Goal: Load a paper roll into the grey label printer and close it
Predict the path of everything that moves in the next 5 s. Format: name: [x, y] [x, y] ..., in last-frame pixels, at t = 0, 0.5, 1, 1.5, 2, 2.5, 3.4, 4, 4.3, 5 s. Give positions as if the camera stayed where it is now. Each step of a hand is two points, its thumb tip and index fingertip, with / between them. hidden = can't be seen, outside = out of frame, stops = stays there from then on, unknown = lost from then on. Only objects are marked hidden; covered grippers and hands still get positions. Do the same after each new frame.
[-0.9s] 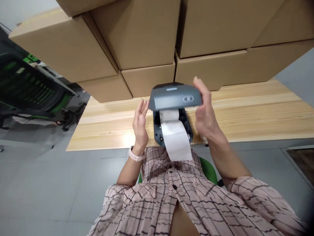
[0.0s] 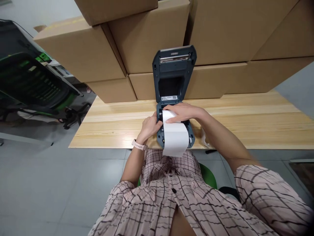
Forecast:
wide white label roll: [171, 117] [197, 107] [195, 99] [192, 102] stops
small white paper roll with black core: hidden hidden hidden [207, 118] [197, 122] [246, 124] [171, 125] [172, 125] stops
right hand: [166, 122]/[164, 112] [197, 114]/[183, 87] [192, 101]/[192, 86] [206, 114]/[202, 106] [196, 127]/[191, 118] [236, 132]/[204, 129] [173, 132]/[166, 130] [173, 140]/[166, 135] [174, 141]/[167, 136] [177, 142]/[169, 139]

